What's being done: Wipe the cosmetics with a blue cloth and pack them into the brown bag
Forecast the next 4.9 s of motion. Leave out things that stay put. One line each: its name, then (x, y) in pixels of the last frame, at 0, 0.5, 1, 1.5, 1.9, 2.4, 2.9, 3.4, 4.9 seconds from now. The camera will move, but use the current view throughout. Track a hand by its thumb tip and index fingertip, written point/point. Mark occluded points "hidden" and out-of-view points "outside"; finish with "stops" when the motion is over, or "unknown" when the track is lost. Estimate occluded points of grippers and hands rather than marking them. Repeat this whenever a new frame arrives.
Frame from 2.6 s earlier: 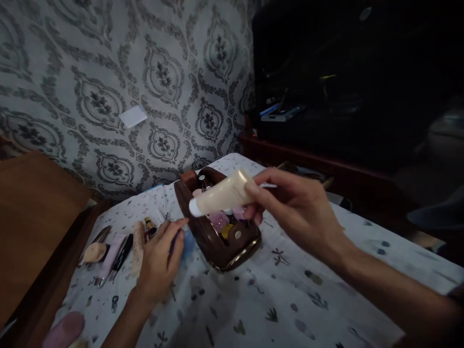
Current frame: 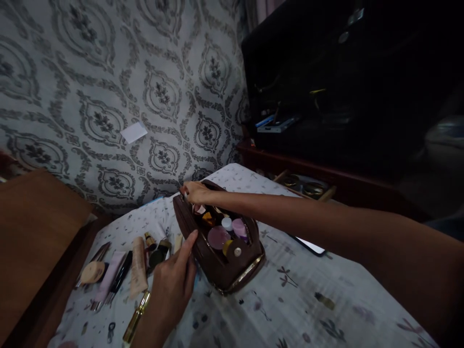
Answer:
blue cloth: hidden hidden hidden (170, 273) (142, 277) (157, 261) (155, 261) (125, 282) (164, 301)
slim yellow tube with silver cap: (178, 243) (178, 243) (178, 243) (178, 243) (178, 243) (178, 243) (178, 243) (178, 243) (161, 266)
left hand: (189, 256)/(196, 230) (190, 256)/(197, 230) (189, 255)/(193, 228) (175, 297)/(178, 284) (137, 282)/(145, 273) (159, 260)/(155, 250) (161, 254)/(155, 255) (114, 265)/(119, 257) (169, 285)/(170, 278)
right hand: (179, 198)/(183, 193) (178, 202)/(183, 199) (180, 192)/(181, 191) (162, 316)/(154, 324) (170, 303)/(160, 300) (177, 298)/(167, 298) (179, 300)/(168, 299) (178, 298)/(167, 299) (167, 300)/(160, 283)

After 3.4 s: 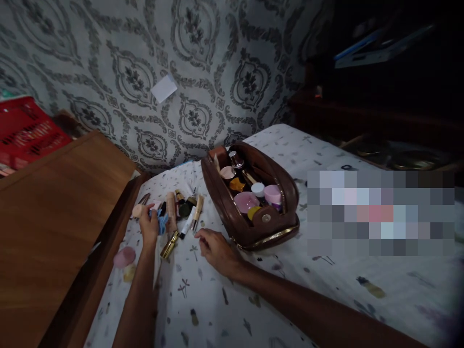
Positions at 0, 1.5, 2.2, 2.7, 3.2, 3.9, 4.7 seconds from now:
blue cloth: (162, 223) (189, 242) (179, 247) (176, 254) (190, 248) (171, 243) (173, 240)
slim yellow tube with silver cap: (197, 213) (188, 217) (190, 256) (183, 249) (195, 246) (188, 256) (189, 251)
left hand: (153, 210)/(156, 205) (194, 232)/(195, 227) (178, 223)/(180, 222) (163, 224)/(168, 224) (197, 235)/(186, 224) (170, 224)/(173, 232) (170, 220)/(176, 224)
right hand: (202, 243)/(193, 241) (193, 242)/(187, 229) (193, 277)/(187, 253) (195, 270)/(194, 265) (195, 255)/(198, 260) (190, 262)/(191, 259) (190, 257)/(190, 260)

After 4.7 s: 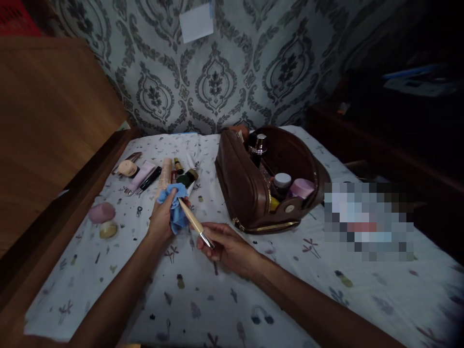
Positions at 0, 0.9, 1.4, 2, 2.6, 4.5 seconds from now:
blue cloth: (175, 206) (161, 206) (160, 205) (158, 205) (193, 220) (164, 213)
slim yellow tube with silver cap: (194, 221) (191, 213) (188, 211) (186, 213) (185, 203) (195, 217)
left hand: (178, 185)/(180, 191) (176, 195)/(173, 203) (172, 193)/(171, 200) (172, 193)/(170, 200) (201, 210)/(202, 208) (165, 188)/(172, 203)
right hand: (202, 228)/(194, 230) (203, 230)/(207, 216) (207, 221)/(209, 216) (200, 224)/(206, 233) (208, 215)/(208, 227) (220, 237)/(221, 243)

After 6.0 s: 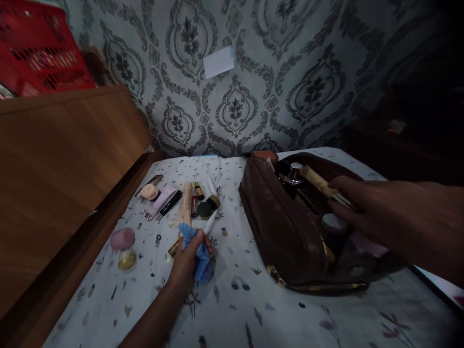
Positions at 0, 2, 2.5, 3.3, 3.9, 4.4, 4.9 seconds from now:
blue cloth: (197, 253) (193, 223) (206, 186) (169, 177) (136, 203) (147, 192) (175, 242)
metallic rose-gold tube: (152, 182) (152, 182) (152, 182) (152, 182) (152, 182) (153, 182) (186, 204)
peach powder puff with dark band: (149, 192) (149, 192) (149, 192) (144, 204) (140, 212) stops
left hand: (206, 228)/(208, 244) (198, 225)/(201, 220) (205, 187)/(202, 180) (169, 180)/(168, 174) (140, 203)/(138, 202) (150, 189)/(146, 185) (180, 223)/(181, 221)

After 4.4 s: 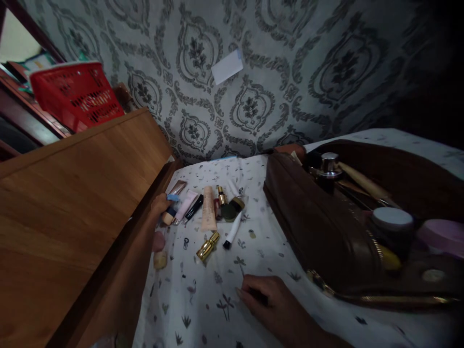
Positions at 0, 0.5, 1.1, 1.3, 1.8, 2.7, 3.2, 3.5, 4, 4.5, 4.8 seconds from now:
blue cloth: (172, 199) (202, 245) (204, 272) (260, 308) (205, 249) (194, 273) (223, 279) (203, 275) (214, 286) (197, 299) (188, 302)
metallic rose-gold tube: (176, 189) (209, 209) (235, 279) (219, 275) (234, 295) (226, 316) (237, 311) (231, 315) (239, 334) (225, 340) (226, 347)
left hand: (175, 196)/(171, 193) (205, 226)/(205, 224) (191, 263)/(195, 252) (252, 316)/(270, 303) (196, 241)/(204, 233) (180, 263)/(191, 253) (218, 285)/(229, 270) (188, 280)/(201, 271) (237, 306)/(242, 281) (198, 303)/(204, 286) (182, 305)/(192, 291)
right hand: (238, 290)/(252, 307) (235, 277)/(225, 254) (243, 297)/(236, 277) (250, 307)/(243, 294) (254, 306)/(242, 292) (260, 316)/(239, 293) (257, 305)/(252, 285) (257, 304)/(250, 286) (254, 319)/(248, 303) (254, 317)/(245, 284) (254, 315)/(245, 284)

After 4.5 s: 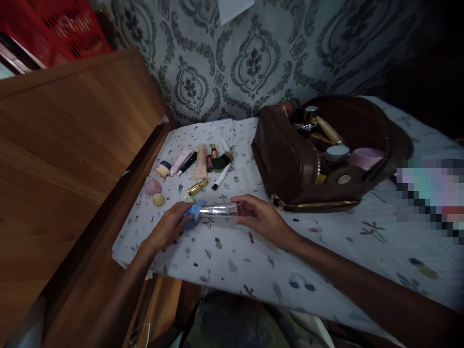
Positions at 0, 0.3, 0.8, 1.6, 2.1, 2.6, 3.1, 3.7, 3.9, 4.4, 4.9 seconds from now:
blue cloth: (193, 214) (186, 215) (208, 209) (212, 244) (209, 224) (202, 226) (201, 227) (199, 224) (198, 222) (201, 219) (202, 220)
metallic rose-gold tube: (215, 211) (214, 211) (224, 211) (231, 212) (233, 222) (228, 219) (227, 218) (226, 212) (225, 208) (230, 207) (230, 207)
left hand: (193, 215)/(198, 207) (181, 216)/(188, 210) (222, 221)/(228, 204) (221, 235)/(210, 242) (207, 201)/(214, 186) (211, 206)/(211, 196) (208, 206)/(209, 196) (201, 194)/(204, 194) (198, 189)/(202, 191) (199, 186)/(204, 184) (202, 188)/(204, 187)
right hand: (233, 217)/(229, 203) (233, 217)/(228, 204) (232, 221)/(230, 207) (233, 210)/(225, 206) (231, 223)/(221, 216) (231, 212)/(217, 213) (230, 214)/(219, 210) (236, 208)/(224, 204) (240, 214)/(226, 200) (242, 200)/(232, 199) unknown

